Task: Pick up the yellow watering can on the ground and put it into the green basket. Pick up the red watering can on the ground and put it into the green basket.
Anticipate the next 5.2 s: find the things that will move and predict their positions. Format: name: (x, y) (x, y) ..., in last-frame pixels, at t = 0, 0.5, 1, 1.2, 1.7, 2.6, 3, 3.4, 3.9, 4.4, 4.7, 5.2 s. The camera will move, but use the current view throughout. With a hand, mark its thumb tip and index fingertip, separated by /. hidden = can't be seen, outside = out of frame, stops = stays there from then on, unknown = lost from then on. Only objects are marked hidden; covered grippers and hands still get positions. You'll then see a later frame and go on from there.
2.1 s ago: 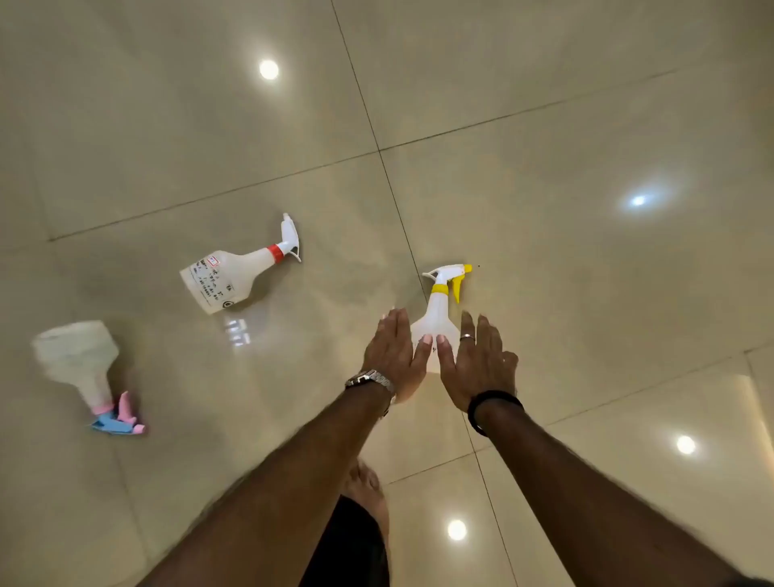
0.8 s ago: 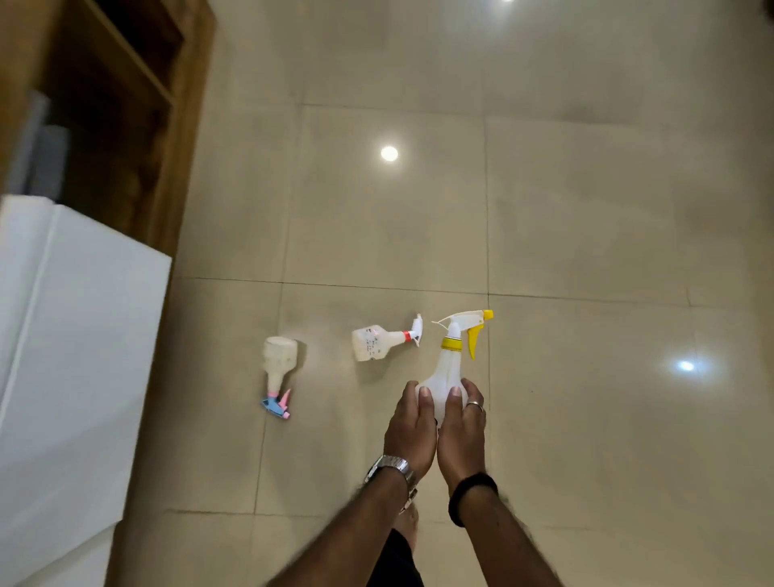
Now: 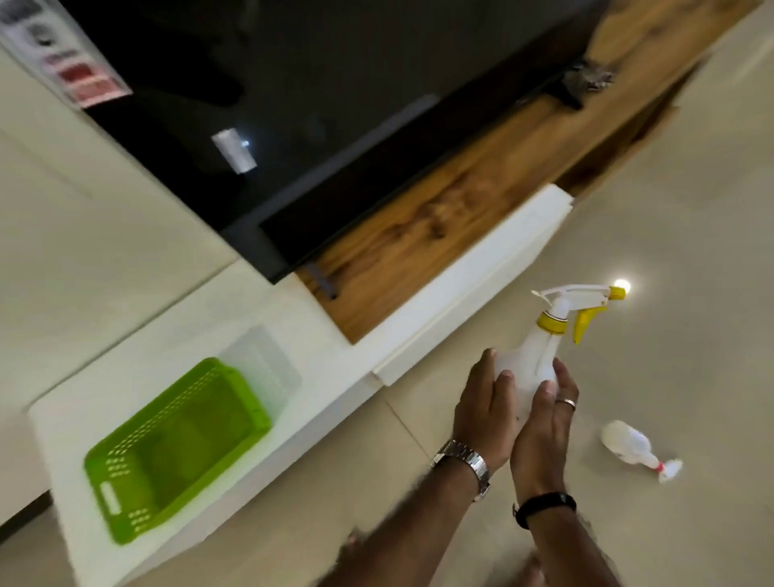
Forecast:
spray bottle with yellow trigger: (536, 355) (260, 370) (163, 428) (164, 433) (170, 447) (149, 455) stops
spray bottle with red collar and white trigger: (637, 448) (637, 448) (637, 448) (637, 448) (637, 448) (637, 448) (637, 448) (637, 448) (637, 448) (642, 453) (639, 464) (700, 496)
left hand: (490, 371)/(484, 346) (197, 417)/(196, 394) (65, 482)/(77, 459) (64, 485)/(86, 464) (92, 494)/(94, 488) (251, 556)/(260, 535) (442, 461)/(425, 453) (625, 448)/(604, 438) (683, 466)/(663, 448) (657, 453)/(644, 436) (645, 461)/(635, 446) (704, 519)/(687, 489)
right hand: (539, 380)/(540, 357) (222, 399)/(233, 369) (93, 476)/(114, 427) (102, 483)/(121, 433) (125, 485)/(132, 443) (297, 547)/(298, 499) (519, 517)/(521, 477) (688, 508)/(698, 486) (692, 507)/(695, 515) (651, 475)/(625, 474) (654, 469)/(631, 460) (718, 499)/(698, 502)

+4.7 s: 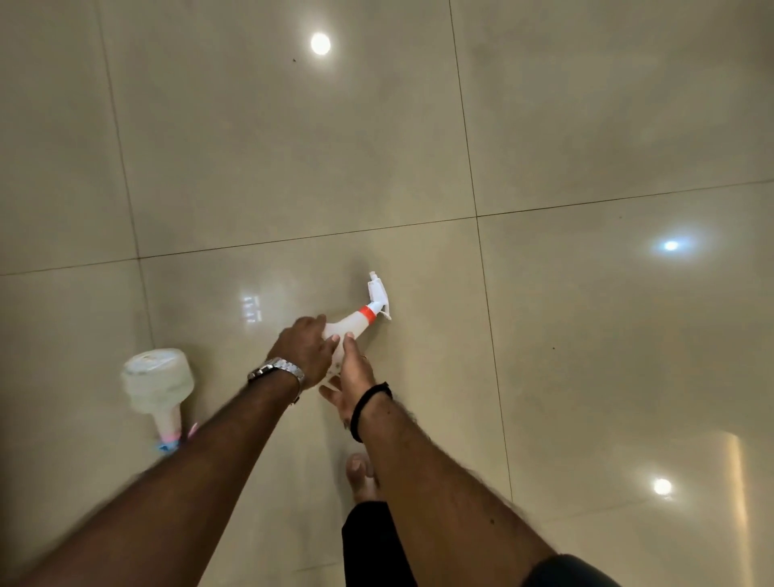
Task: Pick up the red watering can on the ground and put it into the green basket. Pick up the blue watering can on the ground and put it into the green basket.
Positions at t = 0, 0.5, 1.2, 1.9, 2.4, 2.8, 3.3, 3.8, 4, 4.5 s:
spray bottle with red collar and white trigger: (346, 329) (351, 395) outside hidden hidden outside outside outside stops
left hand: (334, 335)/(322, 317) (353, 467)/(324, 414) outside unknown
right hand: (346, 336)/(327, 346) (332, 430)/(348, 419) unknown

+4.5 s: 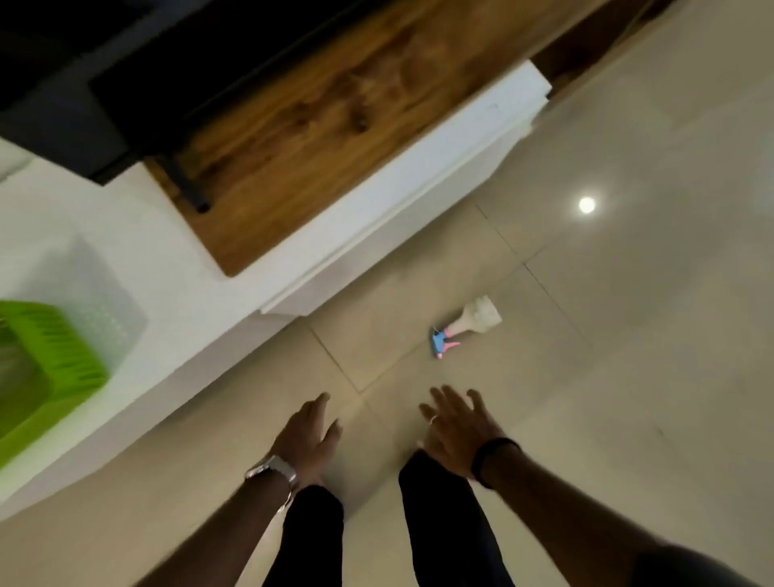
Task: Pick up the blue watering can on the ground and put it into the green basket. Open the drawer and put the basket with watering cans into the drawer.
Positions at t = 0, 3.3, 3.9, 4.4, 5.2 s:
spray bottle with blue and pink trigger: (468, 322) outside (37, 382) (13, 394) (8, 393)
left hand: (350, 416)/(334, 391) outside outside/(8, 423) outside unknown
right hand: (429, 436)/(432, 407) outside (39, 412)/(41, 387) (3, 426)/(9, 372) (193, 366)/(214, 354)

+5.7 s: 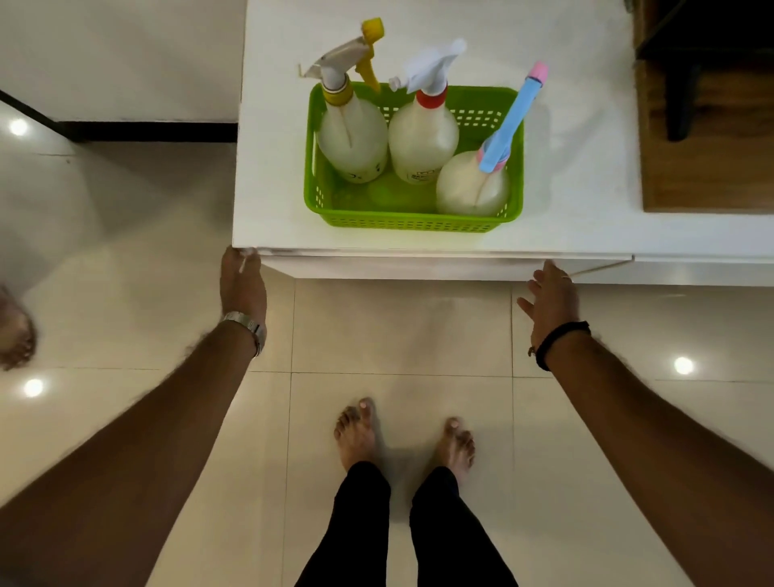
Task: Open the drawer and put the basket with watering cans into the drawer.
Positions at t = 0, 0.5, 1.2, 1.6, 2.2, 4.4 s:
green plastic basket: (414, 159) (414, 159) (414, 159) (414, 159) (414, 159) (412, 187)
white drawer: (423, 267) (429, 269) (433, 285) (434, 303) (433, 331) (433, 369)
right hand: (542, 268)/(539, 271) (454, 312)/(464, 265) (440, 332)/(466, 280) (439, 374)/(465, 321) (443, 444)/(463, 384) (512, 187)/(500, 185)

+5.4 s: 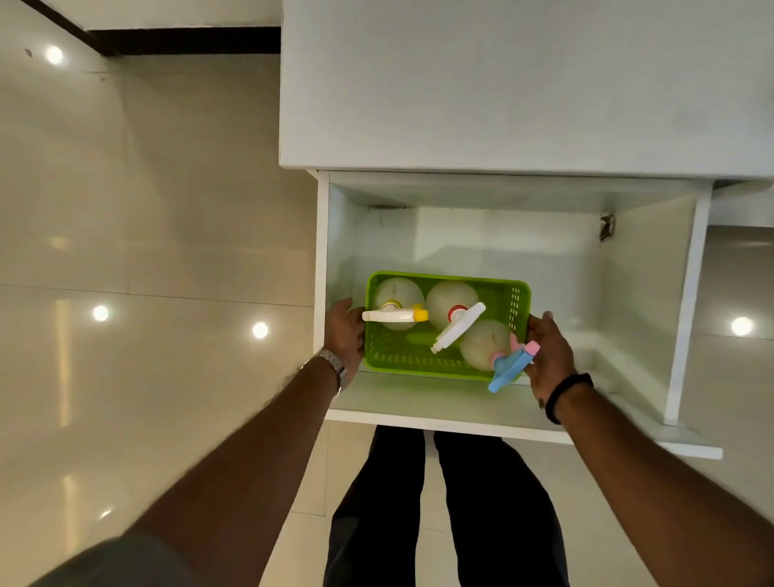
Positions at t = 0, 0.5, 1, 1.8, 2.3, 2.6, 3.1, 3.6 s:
green plastic basket: (446, 327) (445, 322) (413, 323) (413, 328) (413, 328) (413, 328) (413, 328) hidden
white drawer: (502, 312) (502, 312) (502, 312) (502, 312) (500, 311) (505, 287) (510, 238) (511, 190)
left hand: (353, 301)/(383, 308) (366, 301)/(391, 311) (319, 353)/(339, 340) (366, 443)/(402, 447) (317, 382)/(368, 376) (313, 344)/(375, 334) (314, 246)/(380, 264) (292, 153)/(373, 184)
right hand: (546, 315)/(509, 317) (532, 306)/(503, 309) (502, 303)/(474, 312) (556, 460)/(514, 467) (603, 410)/(561, 406) (617, 367)/(571, 359) (633, 265)/(576, 272) (661, 170)/(591, 197)

